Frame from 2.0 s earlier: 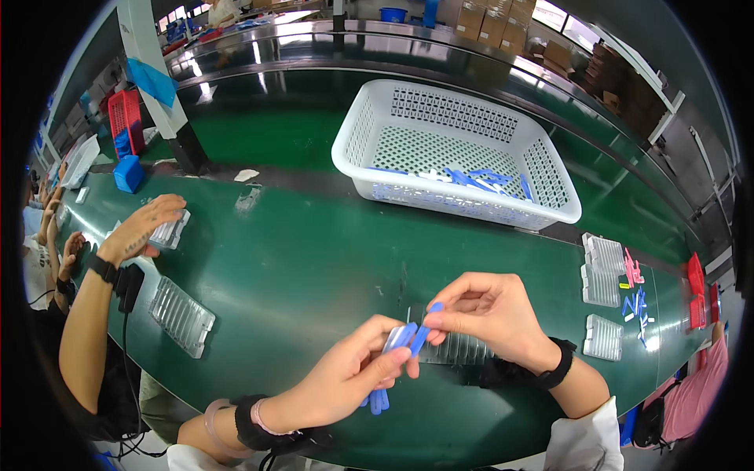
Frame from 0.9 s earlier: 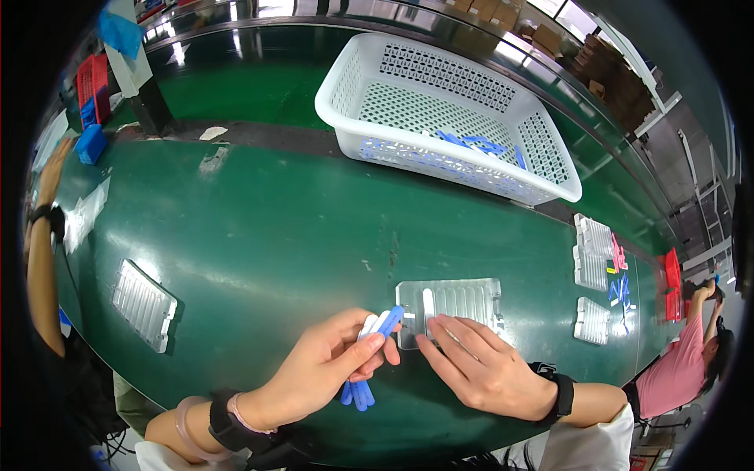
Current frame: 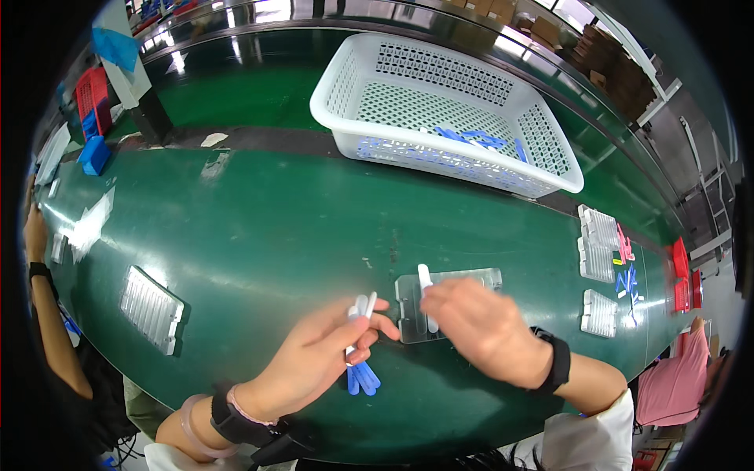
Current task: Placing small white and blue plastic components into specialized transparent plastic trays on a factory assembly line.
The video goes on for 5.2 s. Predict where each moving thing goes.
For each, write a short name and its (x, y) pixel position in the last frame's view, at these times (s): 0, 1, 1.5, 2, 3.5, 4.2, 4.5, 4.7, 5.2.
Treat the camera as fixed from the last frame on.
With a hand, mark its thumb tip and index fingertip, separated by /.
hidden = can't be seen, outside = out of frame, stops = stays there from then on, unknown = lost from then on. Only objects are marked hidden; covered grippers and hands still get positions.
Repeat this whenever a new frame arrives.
bunch of blue and white plastic pieces: (359, 341) (380, 334) (384, 335) (365, 331) (367, 336) (376, 339) (387, 343) (390, 353) (393, 359)
left hand: (370, 317)/(388, 308) (371, 326)/(395, 312) (390, 339)/(409, 324) (384, 334)/(393, 322) (379, 329)/(393, 318) (383, 338)/(403, 321) (393, 352)/(414, 329) (397, 359)/(419, 337) (393, 366)/(382, 288)
right hand: (447, 318)/(433, 300) (407, 340)/(404, 333) (409, 329)/(399, 299) (457, 275)/(461, 273) (470, 339)/(464, 320) (478, 272)/(482, 271) (463, 294)/(459, 252) (419, 340)/(408, 301) (390, 365)/(384, 346)

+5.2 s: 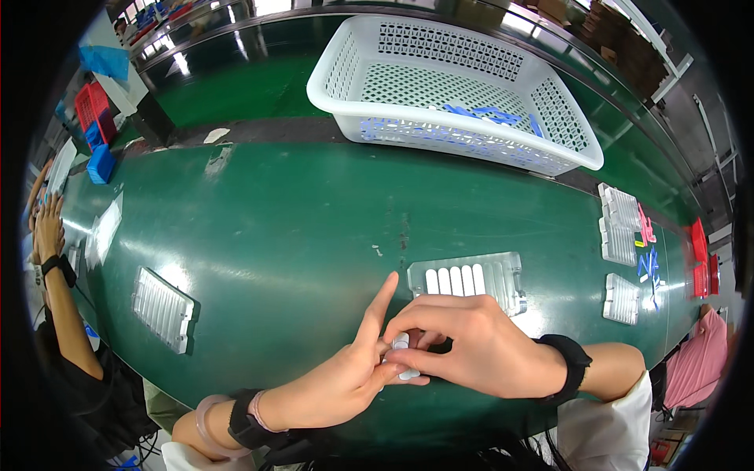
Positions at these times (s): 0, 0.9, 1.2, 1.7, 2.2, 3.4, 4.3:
clear ribbed plastic tray: (467, 286) (467, 286) (467, 286) (467, 286) (467, 286) (467, 286) (446, 278)
bunch of blue and white plastic pieces: (403, 353) (400, 314) (405, 338) (392, 339) (392, 345) (402, 346) (401, 347)
left hand: (404, 361)/(391, 278) (395, 336)/(422, 318) (403, 351)/(421, 330) (393, 336)/(404, 316) (395, 350)/(400, 337) (401, 348)/(406, 338) (403, 350)/(420, 325)
right hand: (400, 361)/(394, 340) (417, 385)/(419, 371) (424, 329)/(417, 290) (504, 255)/(504, 249) (465, 331)/(456, 269) (453, 358)/(435, 310) (503, 311)/(497, 220)

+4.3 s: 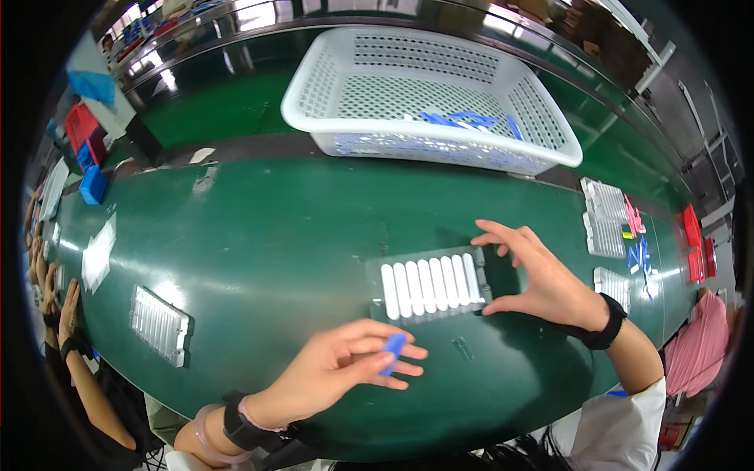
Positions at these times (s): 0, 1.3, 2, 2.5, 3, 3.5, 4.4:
clear ribbed plastic tray: (430, 285) (142, 231) stops
bunch of blue and white plastic pieces: (390, 353) (397, 336) (380, 326) (378, 327) (376, 328) (385, 318) hidden
left hand: (391, 356)/(408, 331) (392, 346)/(403, 333) (379, 331)/(396, 317) unknown
right hand: (491, 315)/(480, 226) (439, 335)/(422, 297) (436, 276)/(424, 262) (424, 228)/(431, 225) (421, 243)/(424, 231) (404, 315)/(388, 290) (484, 174)/(485, 130)

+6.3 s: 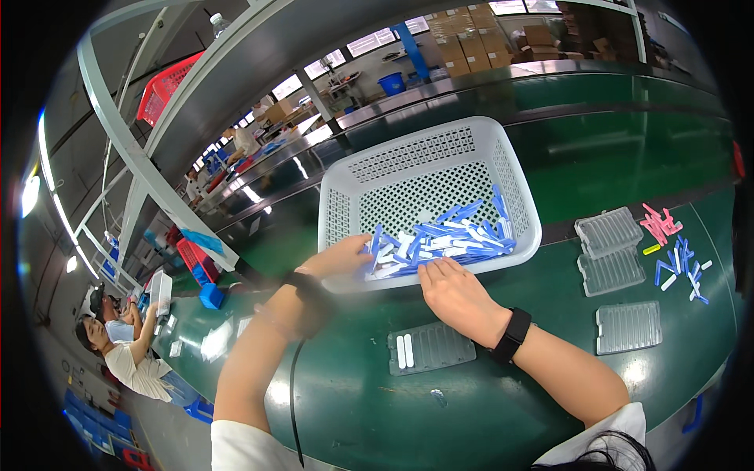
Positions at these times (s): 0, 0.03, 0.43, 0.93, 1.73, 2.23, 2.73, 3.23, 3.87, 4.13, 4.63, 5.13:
bunch of blue and white plastic pieces: (376, 248) (375, 249) (359, 237) (347, 210) (359, 372) (372, 383) (374, 381) (377, 382) (382, 384) (378, 384) (388, 394) (377, 390)
white perforated plastic basket: (424, 203) (424, 203) (424, 203) (436, 214) stops
left hand: (370, 261)/(372, 248) (369, 261)/(371, 247) (363, 232)/(368, 234) (349, 208)/(367, 214) (356, 370)/(379, 368) (374, 373)/(391, 370) (379, 377)/(390, 371) (380, 381)/(397, 377) (383, 380)/(395, 384) (376, 380)/(394, 376) (389, 404)/(408, 399) (384, 384)/(405, 382)
right hand: (435, 288)/(428, 268) (435, 288)/(428, 267) (432, 285)/(425, 262) (420, 257)/(419, 215) (391, 331)/(381, 325) (443, 382)/(418, 361) (415, 332)/(419, 334) (415, 377)/(414, 356) (419, 332)/(421, 330) (453, 360)/(436, 350) (399, 381)/(394, 368) (410, 371)/(395, 360)

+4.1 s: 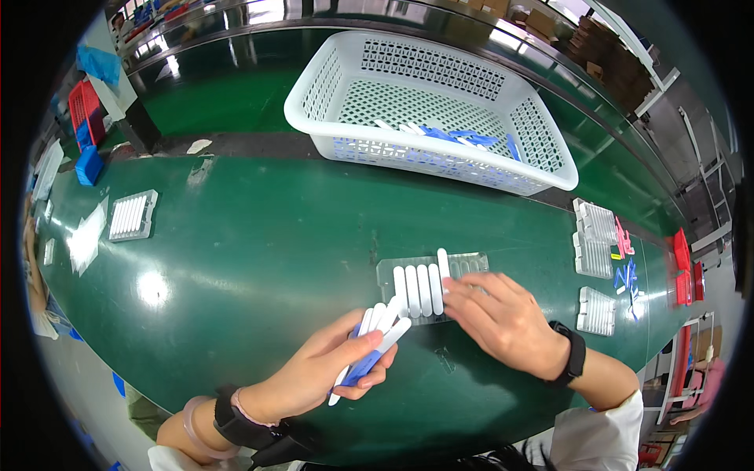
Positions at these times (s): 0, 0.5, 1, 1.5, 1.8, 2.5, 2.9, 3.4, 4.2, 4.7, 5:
clear ribbed plastic tray: (432, 288) (432, 288) (432, 288) (432, 288) (432, 288) (432, 288) (432, 288) (432, 288) (433, 287) (227, 211) (194, 205)
bunch of blue and white plastic pieces: (371, 341) (398, 360) (374, 352) (372, 346) (375, 343) (377, 338) (372, 344) (384, 355) (376, 349) (411, 390) (394, 378)
left hand: (376, 337)/(392, 327) (403, 377)/(420, 364) (394, 347)/(415, 340) (394, 348)/(402, 345) (394, 348)/(398, 345) (393, 350)/(392, 352) (394, 357)/(390, 360) (402, 368)/(402, 369) (396, 357)/(408, 349) (417, 396)/(436, 373) (396, 392)/(415, 375)
right hand: (469, 311)/(456, 296) (423, 342)/(409, 321) (452, 332)/(443, 318) (412, 329)/(413, 293) (422, 324)/(415, 307) (470, 332)/(465, 310) (480, 280)/(476, 265) (432, 353)/(417, 330) (482, 323)/(476, 239) (265, 241)/(259, 166) (261, 250)/(259, 172)

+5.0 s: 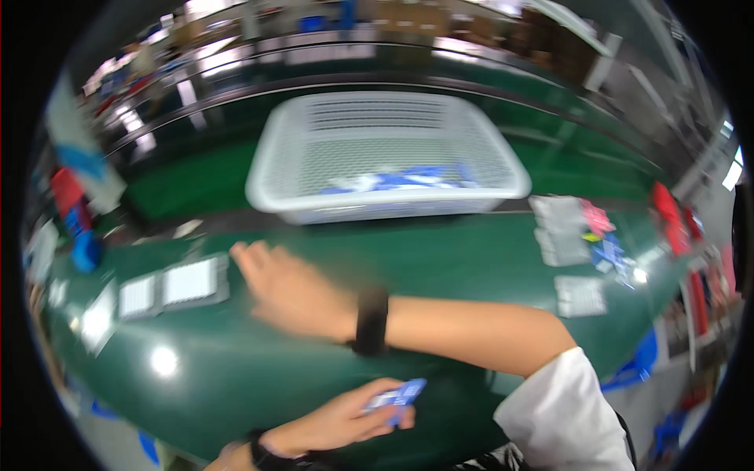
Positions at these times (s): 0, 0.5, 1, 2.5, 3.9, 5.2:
clear ribbed plastic tray: (581, 296) (581, 297) (421, 333) (404, 331) stops
bunch of blue and white plastic pieces: (396, 399) (375, 382) (374, 380) (336, 347) (333, 347) (354, 365)
left hand: (400, 410)/(415, 393) (386, 382)/(394, 381) (389, 381)/(390, 383) (344, 339)/(357, 332) (345, 345)/(352, 333) (363, 356)/(378, 358)
right hand: (261, 312)/(246, 247) (588, 322)/(587, 275) (447, 351)/(432, 303) (416, 380)/(400, 363) (389, 319)/(388, 292) (392, 342)/(389, 336)

